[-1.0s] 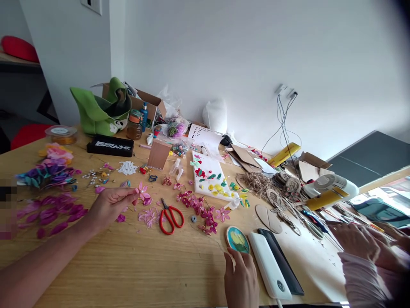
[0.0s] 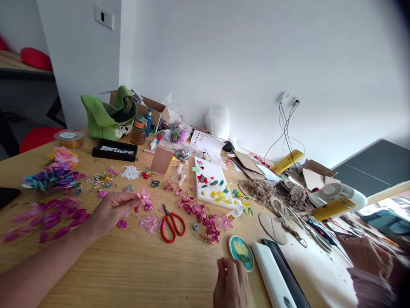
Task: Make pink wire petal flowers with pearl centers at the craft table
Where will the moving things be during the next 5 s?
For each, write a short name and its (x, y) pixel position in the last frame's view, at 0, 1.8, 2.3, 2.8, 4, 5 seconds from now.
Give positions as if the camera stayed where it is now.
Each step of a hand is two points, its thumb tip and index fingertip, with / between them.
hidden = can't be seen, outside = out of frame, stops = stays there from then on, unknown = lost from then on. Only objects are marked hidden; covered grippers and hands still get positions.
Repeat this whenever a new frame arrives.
mauve-pink wire petal flower: (225, 222) (225, 222) (225, 222) (225, 222) (225, 217) (208, 219)

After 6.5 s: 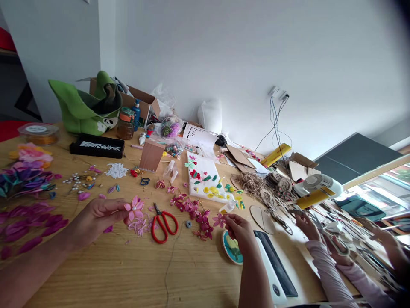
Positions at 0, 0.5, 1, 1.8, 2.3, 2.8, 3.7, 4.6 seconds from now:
pink wire petal flower with pearl center: (134, 209) (134, 208) (133, 207) (134, 209) (125, 216) (126, 225) (128, 221) (125, 215)
left hand: (126, 215)/(131, 214) (124, 214)/(131, 206) (127, 213)/(129, 213) (128, 215)/(131, 220) (122, 218)/(122, 231) (125, 224)/(129, 238) (126, 222)/(128, 233) (122, 216)/(121, 225)
right hand: (223, 215)/(223, 218) (229, 214)/(225, 212) (223, 214)/(224, 216) (228, 212)/(227, 211) (164, 191)/(160, 193) (139, 214)/(131, 235) (131, 225)/(126, 243) (144, 209)/(128, 233)

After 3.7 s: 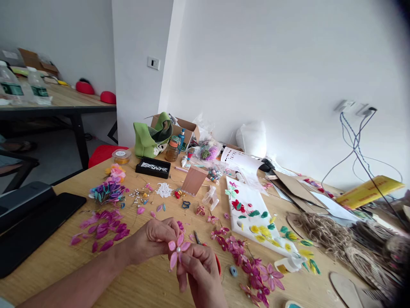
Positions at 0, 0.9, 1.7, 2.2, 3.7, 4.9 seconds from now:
pink wire petal flower with pearl center: (179, 250) (176, 242) (180, 228) (180, 244) (181, 250) (180, 255)
left hand: (178, 250)/(177, 262) (175, 243)/(173, 253) (181, 235)/(184, 238) (179, 245)/(185, 259) (184, 249)/(189, 266) (178, 254)/(176, 270)
right hand: (181, 255)/(176, 274) (193, 239)/(177, 262) (175, 242)/(167, 247) (177, 253)/(165, 267) (186, 242)/(185, 254) (185, 244)/(185, 251)

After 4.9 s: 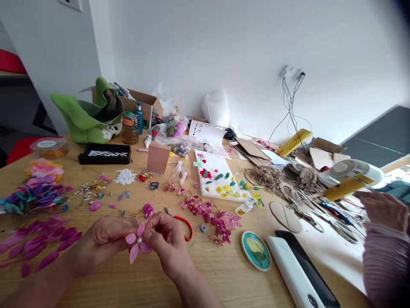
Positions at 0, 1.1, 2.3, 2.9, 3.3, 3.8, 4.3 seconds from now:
pink wire petal flower with pearl center: (139, 240) (141, 236) (134, 237) (140, 233) (125, 198) (137, 207) (140, 213)
left hand: (136, 241)/(137, 257) (138, 238)/(140, 252) (133, 240)/(139, 253) (138, 235)/(143, 249) (132, 203)/(131, 205) (139, 213)/(141, 210) (140, 217)/(145, 229)
right hand: (140, 230)/(146, 234) (145, 226)/(147, 233) (149, 231)/(136, 261) (139, 232)/(137, 255) (154, 213)/(146, 234) (133, 223)/(136, 237) (132, 228)/(139, 242)

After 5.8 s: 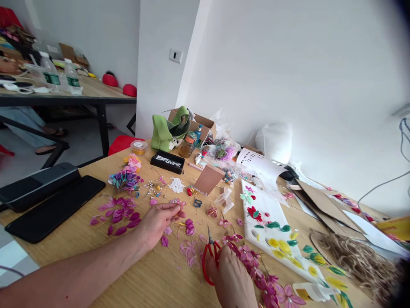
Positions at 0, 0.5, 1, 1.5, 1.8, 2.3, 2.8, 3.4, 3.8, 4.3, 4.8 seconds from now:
pink wire petal flower with pearl center: (179, 203) (179, 204) (182, 218) (184, 221) (184, 221) (184, 222) (184, 218) (185, 207) (189, 221) (191, 260) (191, 286)
red-handled scissors: (211, 256) (184, 264) (182, 265) (183, 264) (184, 264) (186, 264) (184, 269) (163, 286) (159, 289) (168, 297) (168, 297)
left hand: (184, 208)/(184, 207) (183, 210)/(184, 210) (187, 214)/(188, 220) (186, 217)/(189, 225) (187, 218)/(189, 226) (187, 219)/(188, 229) (187, 215)/(188, 226) (186, 211)/(184, 223) (190, 225)/(186, 235) (194, 258)/(191, 276) (201, 277)/outside
right hand: (216, 256)/(215, 263) (176, 267)/(176, 266) (174, 264)/(178, 271) (178, 259)/(179, 269) (179, 261)/(181, 270) (183, 260)/(184, 272) (184, 269)/(186, 276) (163, 305)/(168, 291) (155, 305)/(164, 295) (208, 252)/(196, 255) (192, 271)/(188, 273)

